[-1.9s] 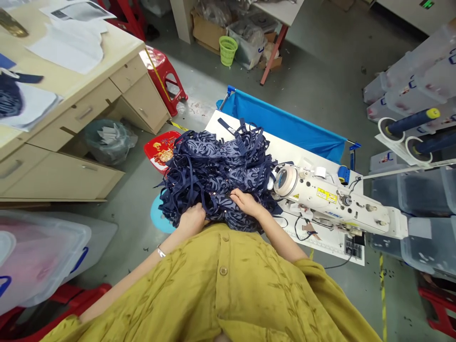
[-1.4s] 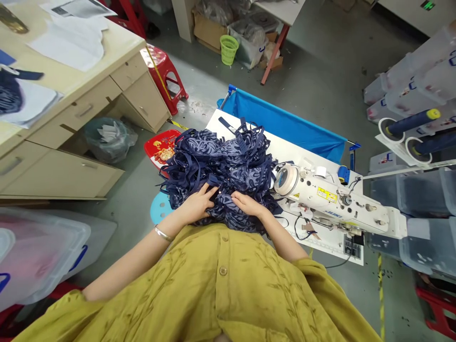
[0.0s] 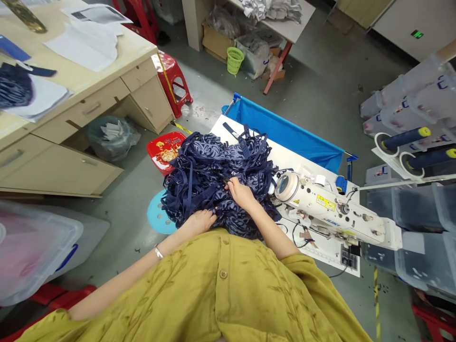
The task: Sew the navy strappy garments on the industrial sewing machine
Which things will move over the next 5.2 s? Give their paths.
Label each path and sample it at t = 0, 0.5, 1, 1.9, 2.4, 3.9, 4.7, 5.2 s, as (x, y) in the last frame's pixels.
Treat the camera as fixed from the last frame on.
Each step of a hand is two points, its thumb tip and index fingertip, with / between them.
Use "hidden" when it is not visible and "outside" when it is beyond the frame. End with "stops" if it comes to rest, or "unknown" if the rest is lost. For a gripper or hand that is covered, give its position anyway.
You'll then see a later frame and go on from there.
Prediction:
left hand: (210, 220)/(212, 221) (217, 218)/(223, 199) (211, 219)/(216, 211) (214, 217)/(220, 212) (212, 220)/(214, 213) (217, 207)/(213, 198) (165, 194)/(166, 191) (145, 193)/(137, 192)
right hand: (228, 185)/(228, 184) (230, 197)/(228, 201) (231, 199)/(232, 202) (230, 192)/(228, 194) (232, 178)/(226, 181) (228, 189)/(226, 190) (227, 193)/(225, 195) (225, 198)/(226, 203)

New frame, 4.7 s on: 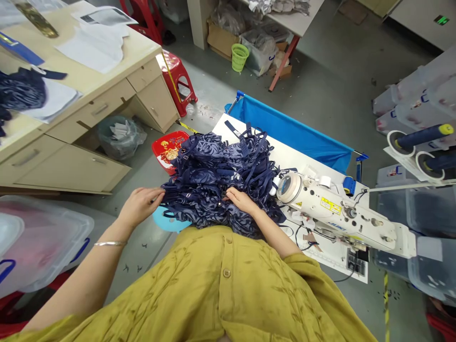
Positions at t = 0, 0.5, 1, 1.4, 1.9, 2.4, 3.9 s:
left hand: (164, 195)/(166, 191) (145, 193)/(138, 192) (218, 204)/(218, 205) (217, 212)/(212, 215) (214, 204)/(213, 187) (214, 211)/(217, 205) (211, 215)/(212, 216)
right hand: (227, 194)/(225, 196) (224, 199)/(226, 204) (224, 203)/(224, 206) (220, 188)/(219, 189) (227, 190)/(227, 194) (226, 193)/(226, 197) (221, 185)/(216, 187)

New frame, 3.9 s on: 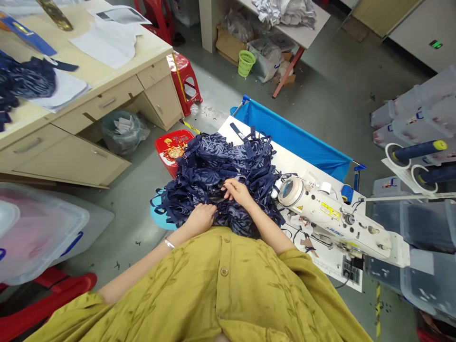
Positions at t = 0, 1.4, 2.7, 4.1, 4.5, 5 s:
left hand: (213, 213)/(214, 214) (214, 208)/(217, 199) (208, 196)/(214, 181) (214, 202)/(216, 200) (215, 201)/(219, 189) (217, 201)/(222, 194)
right hand: (225, 184)/(220, 186) (218, 194)/(215, 195) (230, 178)/(226, 178) (230, 182)/(227, 181) (230, 191)/(229, 191) (241, 179)/(237, 178)

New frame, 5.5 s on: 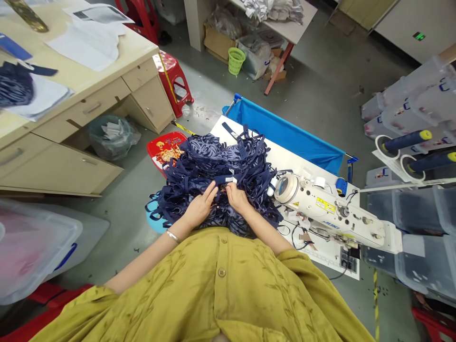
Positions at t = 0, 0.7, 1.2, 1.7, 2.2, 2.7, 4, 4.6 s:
left hand: (213, 203)/(216, 189) (219, 201)/(216, 197) (212, 204)/(213, 203) (215, 174)/(219, 155) (220, 167)/(228, 156) (222, 184)/(222, 184) (217, 191)/(220, 175) (218, 191)/(218, 190)
right hand: (227, 188)/(226, 186) (226, 160)/(222, 160) (230, 152)/(231, 153) (231, 160)/(230, 159) (234, 169)/(232, 168) (231, 168)/(227, 166) (232, 176)/(230, 174) (231, 183)/(230, 185)

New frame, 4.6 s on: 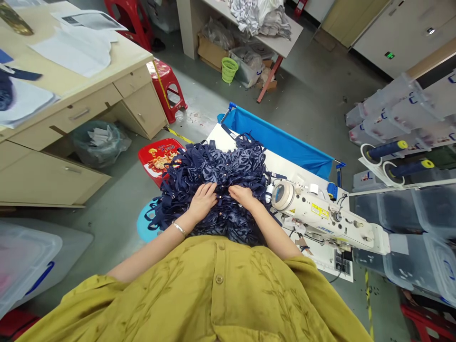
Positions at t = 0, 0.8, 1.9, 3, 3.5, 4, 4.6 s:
left hand: (216, 200)/(216, 198) (223, 202)/(220, 186) (221, 201)/(217, 195) (224, 203)/(221, 184) (224, 203)/(224, 188) (229, 200)/(227, 183) (229, 200)/(222, 194)
right hand: (229, 191)/(228, 193) (232, 184)/(230, 184) (233, 183)/(231, 182) (235, 183)/(232, 183) (235, 168)/(233, 170) (236, 175)/(234, 174) (234, 156)/(230, 155)

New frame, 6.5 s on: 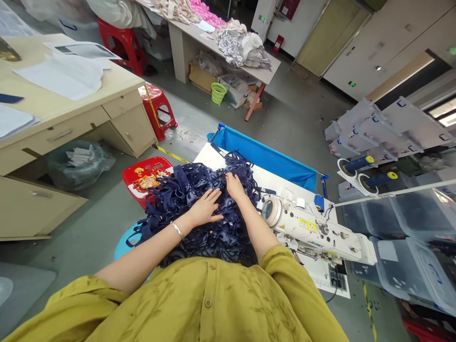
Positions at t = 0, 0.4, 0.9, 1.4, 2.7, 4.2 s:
left hand: (223, 217)/(216, 210) (225, 212)/(221, 204) (222, 212)/(218, 206) (223, 211)/(216, 188) (224, 211)/(218, 207) (223, 213)/(222, 195)
right hand: (228, 177)/(224, 176) (232, 188)/(229, 189) (224, 186)/(221, 186) (225, 186)/(223, 187) (228, 190)/(227, 191) (232, 183)/(230, 182)

